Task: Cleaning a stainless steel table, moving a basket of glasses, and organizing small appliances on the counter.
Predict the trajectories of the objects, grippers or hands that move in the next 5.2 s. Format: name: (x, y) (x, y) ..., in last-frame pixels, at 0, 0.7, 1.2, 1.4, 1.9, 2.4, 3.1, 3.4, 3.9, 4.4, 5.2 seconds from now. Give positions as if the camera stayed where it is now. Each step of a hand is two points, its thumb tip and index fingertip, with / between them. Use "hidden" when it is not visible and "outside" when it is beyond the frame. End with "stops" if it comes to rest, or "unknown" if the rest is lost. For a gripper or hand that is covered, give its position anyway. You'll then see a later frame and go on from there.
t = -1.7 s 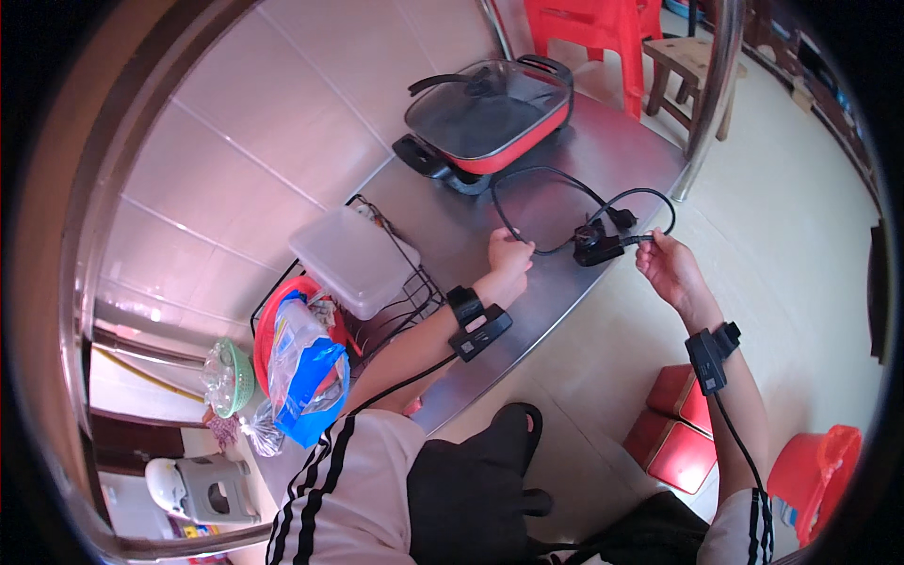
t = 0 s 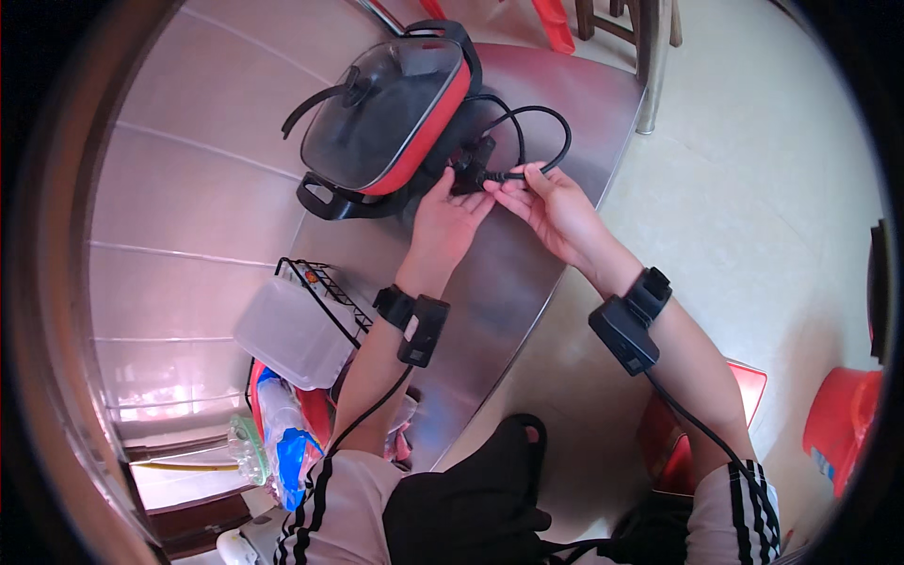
black power cord with thermostat plug: (487, 153) (481, 174) (462, 156) (466, 148) (469, 153) (464, 150) (471, 151) (486, 141) (475, 140) (462, 149) (347, 50)
left hand: (453, 171)/(464, 168) (460, 191)/(470, 186) (431, 167)/(442, 161) (428, 162)/(437, 156) (446, 167)/(450, 164) (432, 168)/(435, 163) (506, 171)/(503, 168) (485, 161)/(473, 152) (510, 155)/(498, 144) (455, 127)/(473, 116) (253, 69)/(293, 26)
right hand: (532, 164)/(516, 171) (560, 202)/(550, 203) (585, 233)/(565, 232) (598, 234)/(577, 236) (611, 244)/(589, 241) (610, 239)/(587, 241) (626, 242)/(600, 244) (682, 261)/(659, 257) (752, 308)/(734, 300) (729, 291)/(709, 286) (690, 215)/(667, 222)

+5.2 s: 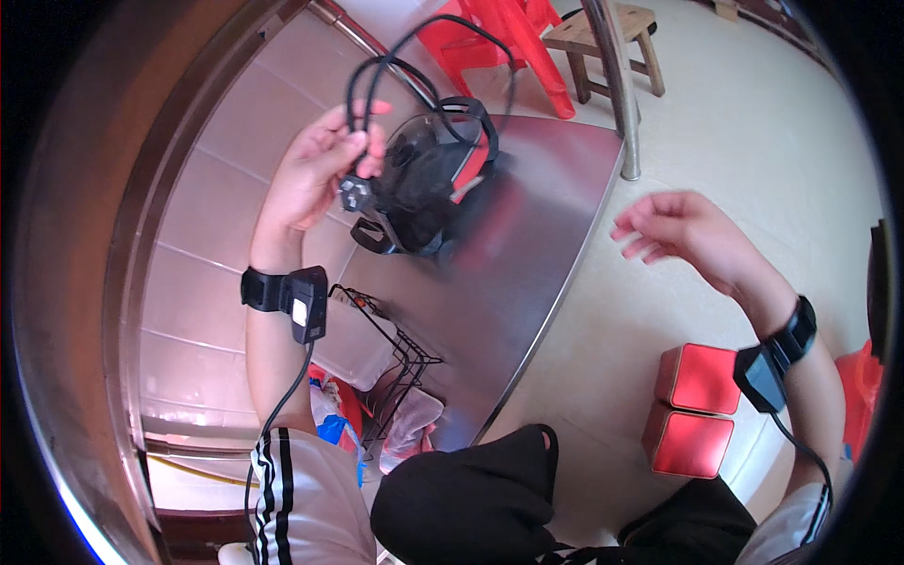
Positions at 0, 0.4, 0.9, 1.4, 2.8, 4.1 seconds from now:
black power cord with thermostat plug: (417, 127) (606, 233) (644, 179) (659, 270) (588, 180) (392, 91)
left hand: (364, 130)/(383, 107) (595, 185)/(609, 176) (547, 174)/(556, 175) (551, 178)/(560, 175) (536, 178)/(546, 159) (339, 96)/(339, 94)
right hand: (638, 219)/(626, 230) (658, 144)/(655, 117) (775, 139)/(773, 149) (755, 134)/(746, 143) (596, 243)/(568, 226) (630, 314)/(614, 297)

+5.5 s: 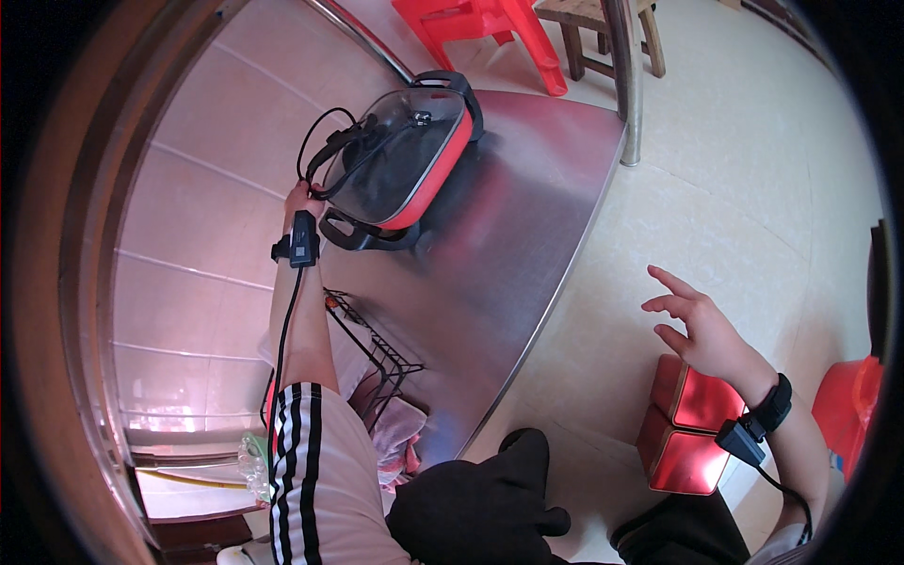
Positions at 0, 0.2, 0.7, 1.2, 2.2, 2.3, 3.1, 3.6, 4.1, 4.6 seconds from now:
black power cord with thermostat plug: (343, 145) (362, 140) (386, 132) (382, 131) (387, 110) (384, 108) (374, 120) (375, 120) (378, 122) (369, 124)
left hand: (303, 182)/(310, 178) (330, 174)/(336, 167) (343, 155)/(342, 150) (352, 155)/(345, 152) (415, 133)/(404, 127) (407, 130)/(395, 124) (385, 144)/(370, 124) (383, 139)/(375, 122) (397, 138)/(394, 127) (387, 139)/(384, 132)
right hand: (664, 332)/(651, 313) (666, 332)/(654, 314) (664, 330)/(652, 311) (665, 328)/(652, 310) (694, 342)/(683, 323) stops

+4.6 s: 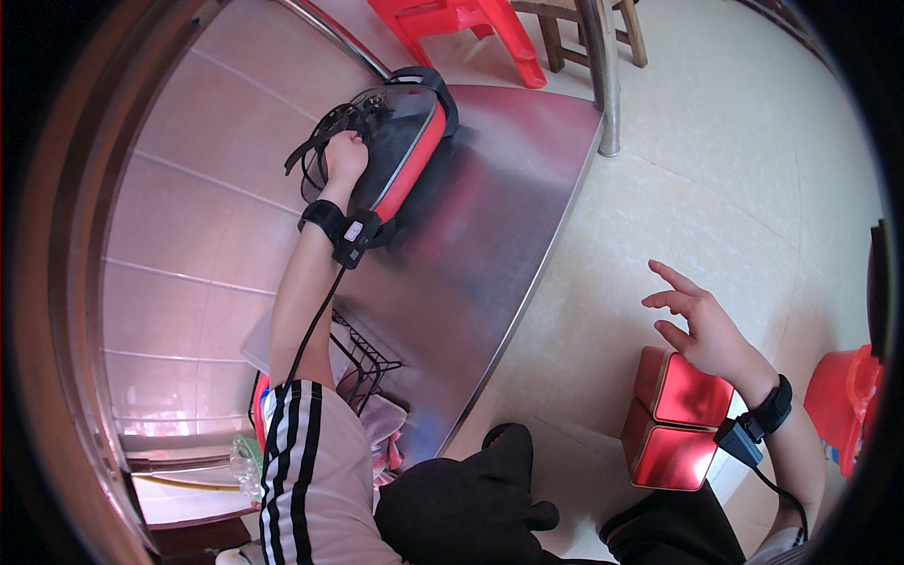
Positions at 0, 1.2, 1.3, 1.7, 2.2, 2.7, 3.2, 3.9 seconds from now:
black power cord with thermostat plug: (339, 123) (330, 128) (329, 129) (336, 150) stops
red rectangular tin: (684, 390) (684, 390) (684, 390) (684, 390) (684, 390) (693, 369) (701, 354) (650, 254)
left hand: (358, 137)/(355, 130) (350, 137)/(337, 130) (349, 138)/(333, 134) (463, 126)/(466, 115) (667, 391)/(700, 316) (665, 406)/(627, 369) (673, 394)/(656, 307) (608, 300)/(582, 149)
right hand: (666, 327)/(652, 309) (663, 326)/(650, 308) (663, 325)/(649, 307) (697, 294)/(686, 275) (738, 408)/(753, 324) (728, 408)/(716, 383) (718, 375)/(721, 331) (729, 294)/(701, 189)

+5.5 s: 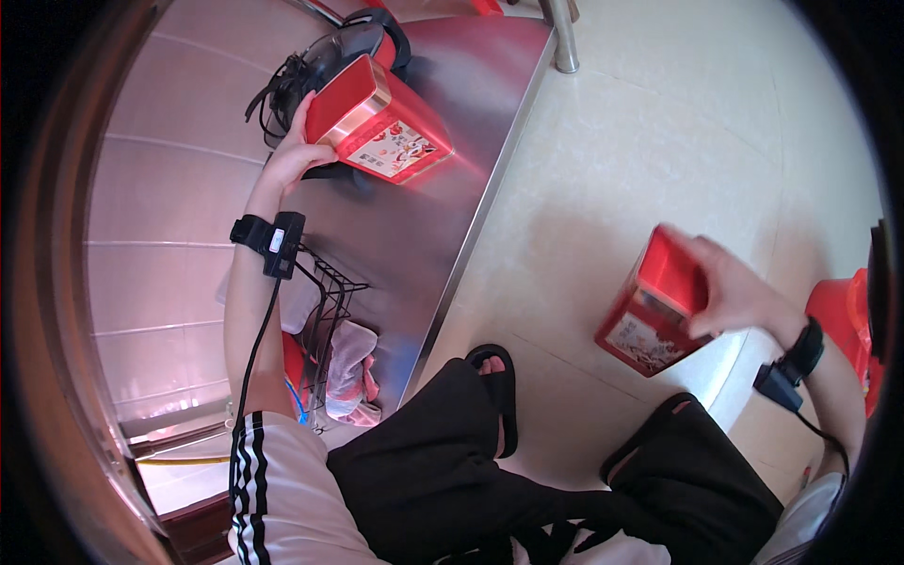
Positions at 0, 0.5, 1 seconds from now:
red rectangular tin: (379, 121) (294, 104) (294, 104)
red rectangular tin: (657, 301) (397, 119) (365, 160)
left hand: (334, 153)/(318, 96) (402, 184)/(371, 36) (377, 205)/(311, 140)
right hand: (694, 327)/(666, 240) (444, 151)/(375, 56) (404, 188)/(384, 95)

